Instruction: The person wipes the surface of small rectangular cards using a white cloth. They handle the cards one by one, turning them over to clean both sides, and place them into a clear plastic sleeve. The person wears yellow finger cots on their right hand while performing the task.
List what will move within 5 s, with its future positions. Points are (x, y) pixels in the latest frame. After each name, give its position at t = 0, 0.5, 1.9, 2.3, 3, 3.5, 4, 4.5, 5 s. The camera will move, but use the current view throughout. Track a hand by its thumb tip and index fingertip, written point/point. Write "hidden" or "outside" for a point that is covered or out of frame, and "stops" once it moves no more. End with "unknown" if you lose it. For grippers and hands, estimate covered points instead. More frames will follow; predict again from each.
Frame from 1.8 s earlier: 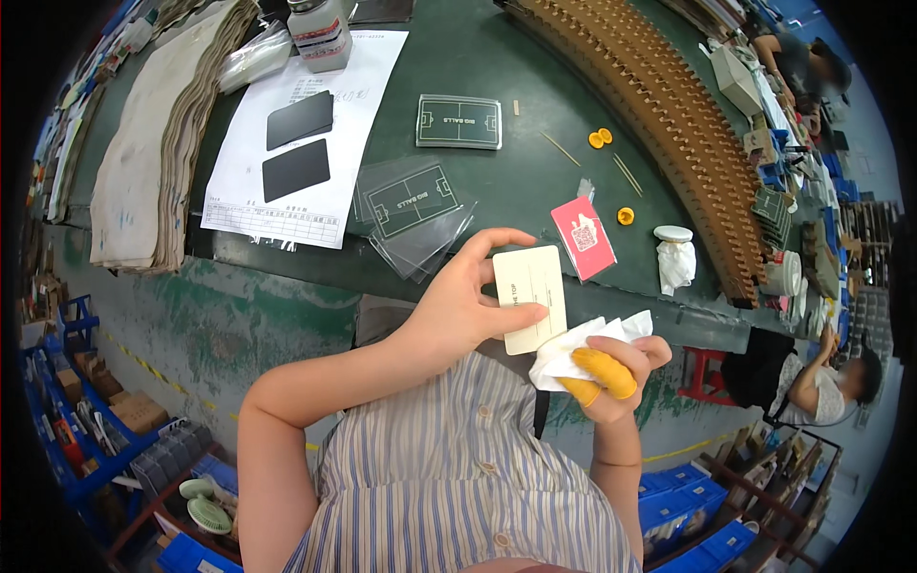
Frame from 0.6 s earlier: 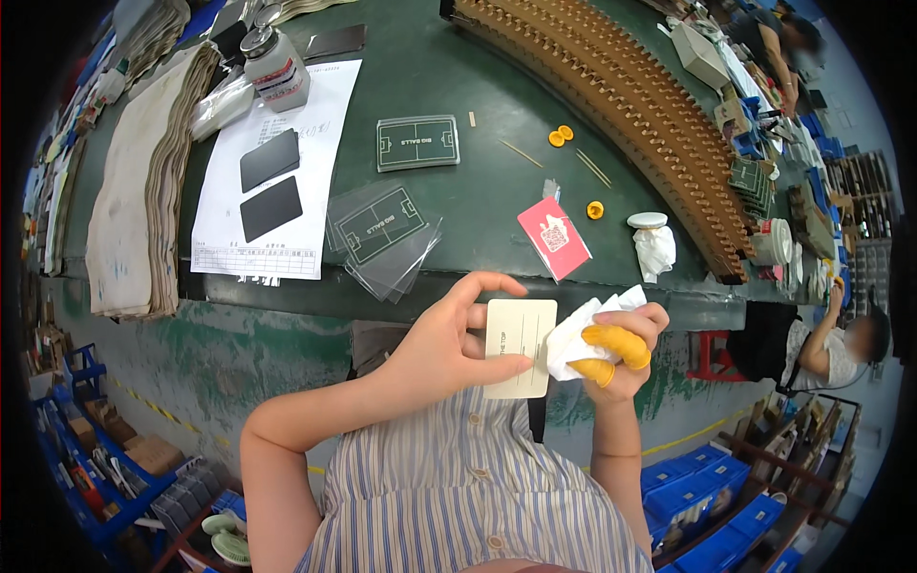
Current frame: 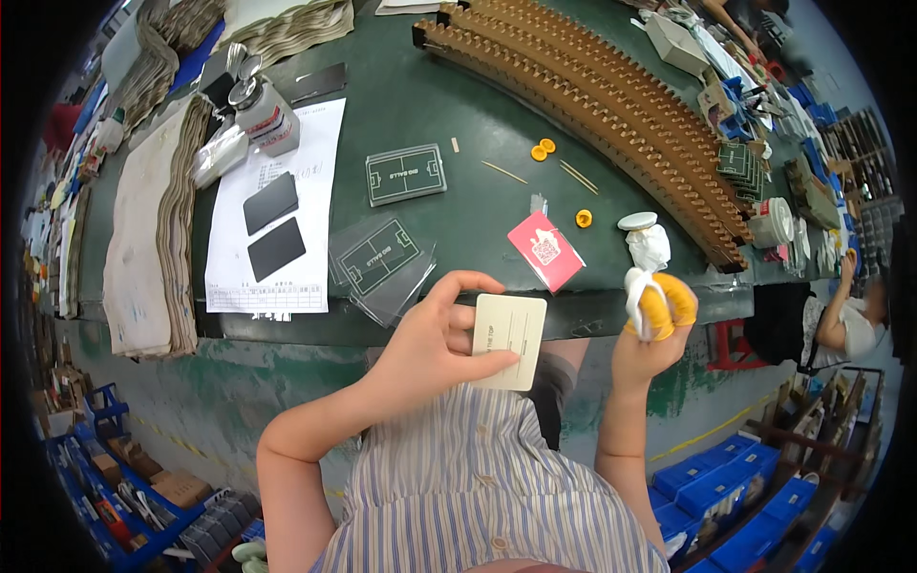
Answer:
green and cream soccer-pitch card: (507, 341) (518, 303) (504, 304) (505, 319) (532, 361) (625, 251) (725, 138) (731, 152) (726, 155)
white wiping cloth: (638, 301) (619, 288) stops
left hand: (511, 359)/(498, 295) (523, 316)/(504, 264) (495, 321)/(518, 320) (491, 333)/(518, 331) (510, 387)/(532, 390) (595, 243)/(642, 218) (713, 134)/(707, 80) (715, 130)/(717, 99) (733, 137)/(725, 104)
right hand: (629, 296)/(638, 284) (627, 294)/(680, 257) (633, 312)/(673, 284) (633, 319)/(673, 285) (598, 338)/(653, 258) (669, 323)/(703, 284) (665, 343)/(687, 324) (658, 352)/(677, 338) (666, 356)/(685, 343)

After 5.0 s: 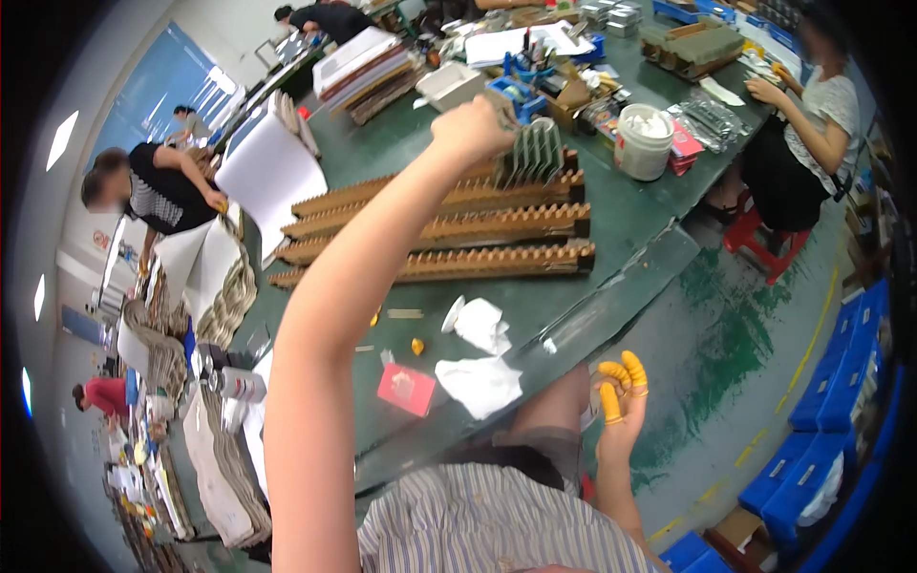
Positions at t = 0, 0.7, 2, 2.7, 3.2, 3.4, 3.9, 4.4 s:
green and cream soccer-pitch card: (331, 436) (331, 436) (334, 444) (349, 439) (374, 450) (381, 457) (410, 435) (394, 460)
clear plastic sleeve: (330, 439) (330, 439) (335, 445) (353, 441) (372, 454) (375, 464) (334, 446) (333, 445)
left hand: (506, 133)/(476, 116) (310, 411)/(297, 405) (353, 458)/(309, 439) (342, 465)/(334, 448) (351, 469)/(350, 472) (352, 474)/(350, 478) (317, 451)/(313, 455) (374, 469)/(380, 450)
right hand: (604, 386)/(625, 355) (511, 411)/(523, 372) (331, 439)/(312, 384) (348, 431)/(352, 363) (379, 443)/(401, 368) (392, 445)/(419, 372) (427, 432)/(467, 361) (415, 459)/(433, 392)

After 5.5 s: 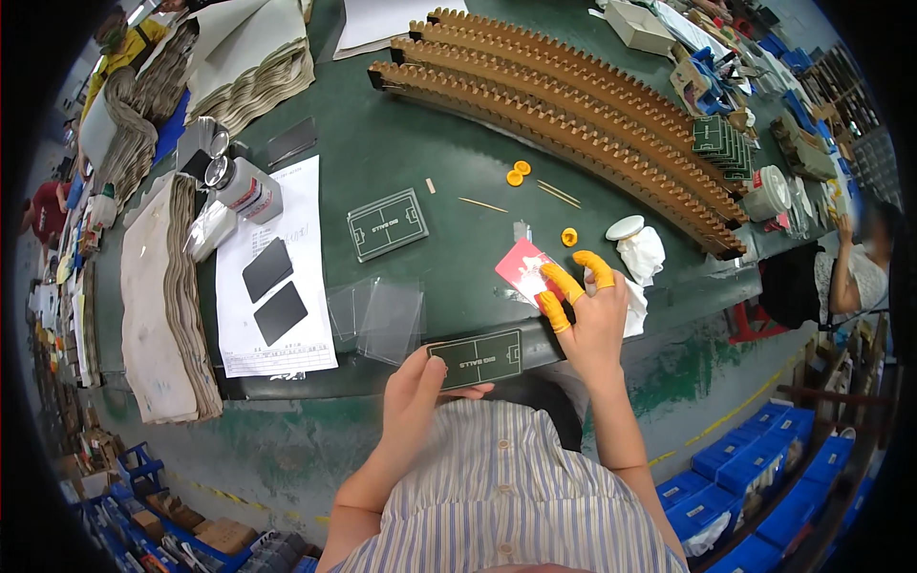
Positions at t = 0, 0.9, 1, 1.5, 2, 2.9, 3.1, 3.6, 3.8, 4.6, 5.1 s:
green and cream soccer-pitch card: (474, 360) (503, 367) (504, 366) (502, 367) (510, 380) (501, 375) (500, 375) (496, 373) stops
small clear film piece: (519, 292) (569, 368) (568, 371) (565, 375) (557, 383) (560, 371) (559, 370) (554, 372) (556, 371) (554, 374) (548, 375)
left hand: (437, 356)/(468, 351) (472, 378)/(485, 362) (472, 379)/(486, 363) (470, 377)/(479, 371) (499, 385)/(500, 376) (496, 388)/(501, 376) (495, 388)/(500, 376) (495, 387)/(491, 378) (494, 385)/(490, 377) stops
right hand: (548, 296)/(555, 271) (605, 334)/(595, 291) (606, 348)/(595, 302) (574, 388)/(586, 349) (543, 399)/(558, 375) (541, 394)/(543, 380) (542, 392)/(544, 378) (542, 391)/(545, 378) (538, 392)/(541, 377) (533, 393)/(530, 379) (539, 398)/(547, 378)

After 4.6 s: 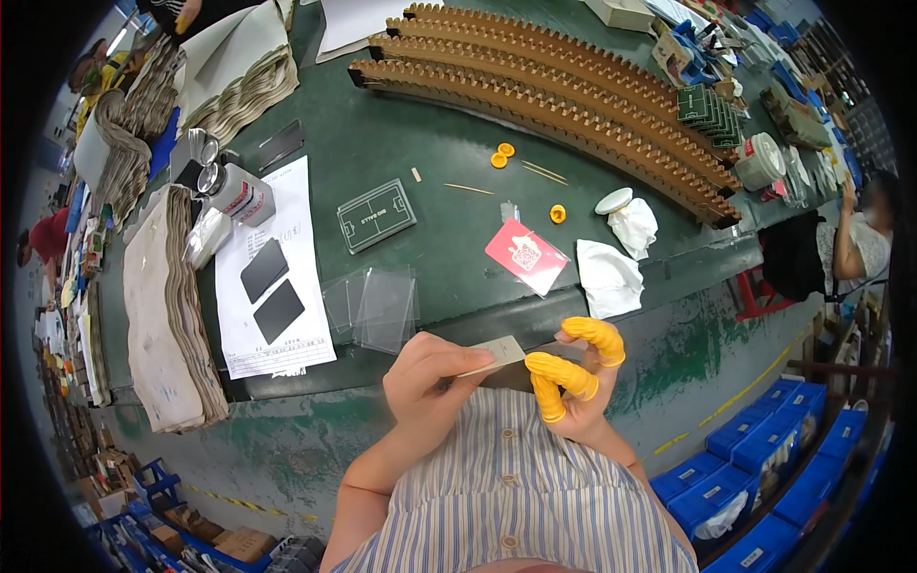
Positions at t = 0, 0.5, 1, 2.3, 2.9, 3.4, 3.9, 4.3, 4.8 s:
left hand: (488, 368)/(483, 358) (488, 370)/(479, 357) (488, 370)/(479, 356) (471, 360)/(472, 353) (462, 358)/(471, 349) (463, 359)/(466, 349) stops
right hand: (530, 372)/(524, 357) (536, 378)/(542, 355) (520, 382)/(537, 340) (517, 383)/(562, 351) (514, 383)/(518, 374) (520, 379)/(525, 366) (513, 381)/(513, 366) (514, 386)/(517, 372) (519, 379)/(520, 367)

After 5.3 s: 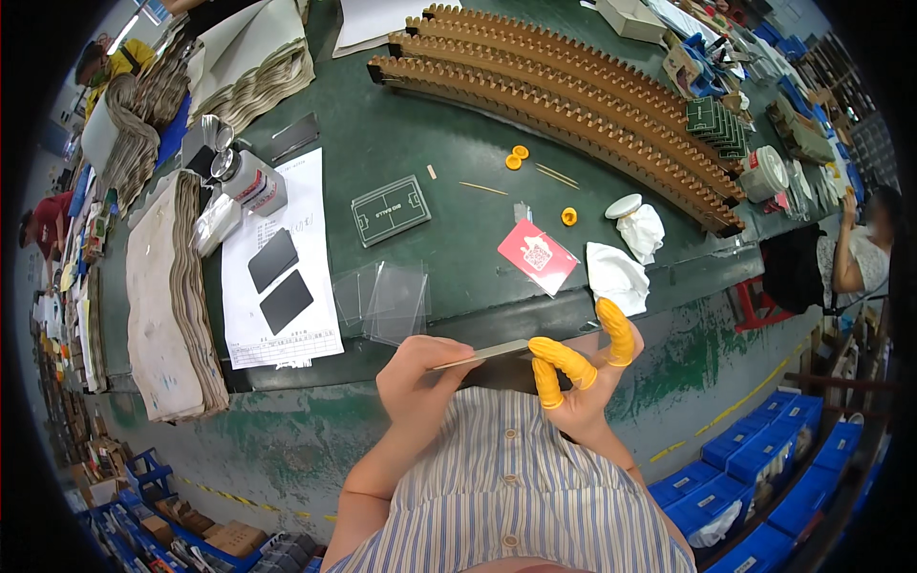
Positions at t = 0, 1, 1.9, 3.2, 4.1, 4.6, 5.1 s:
green and cream soccer-pitch card: (487, 354) (481, 354) (481, 358) (477, 355) (470, 354) stops
small clear film piece: (580, 344) (574, 345) (566, 347) (564, 351) (595, 377) (596, 381) (570, 349)
left hand: (469, 362)/(464, 354) (462, 362)/(458, 357) (464, 372)/(459, 367) (458, 370)/(455, 365) (453, 367)/(447, 365) stops
right hand: (537, 358)/(535, 340) (527, 360)/(525, 342) (521, 362)/(516, 345) (515, 363)/(511, 346) (507, 363)/(500, 348) (503, 369)/(496, 352) (519, 355)/(513, 336)

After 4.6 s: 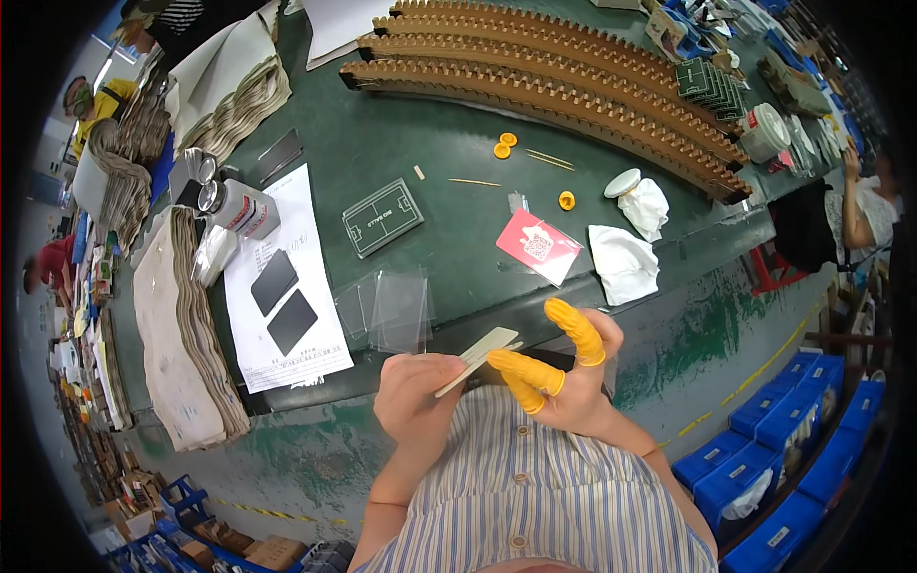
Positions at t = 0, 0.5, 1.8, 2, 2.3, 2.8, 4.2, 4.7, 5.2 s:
green and cream soccer-pitch card: (477, 357) (473, 356) (469, 360) (469, 360) (459, 349) (477, 338) (492, 334) stops
small clear film piece: (609, 372) (579, 341) (610, 363) (609, 363) (584, 339) hidden hidden hidden hidden
left hand: (462, 372)/(456, 372) (458, 370)/(450, 371) (455, 366)/(437, 368) (452, 365)/(435, 370) (447, 358)/(432, 366) (463, 349)/(457, 350) (485, 349)/(492, 338) stops
right hand: (513, 368)/(502, 352) (528, 351)/(519, 334) (507, 378)/(497, 354) (507, 378)/(495, 354) (527, 366)/(524, 338) (537, 349)/(541, 318) (520, 368)/(512, 352) (527, 362)/(516, 349) (528, 358)/(514, 348)

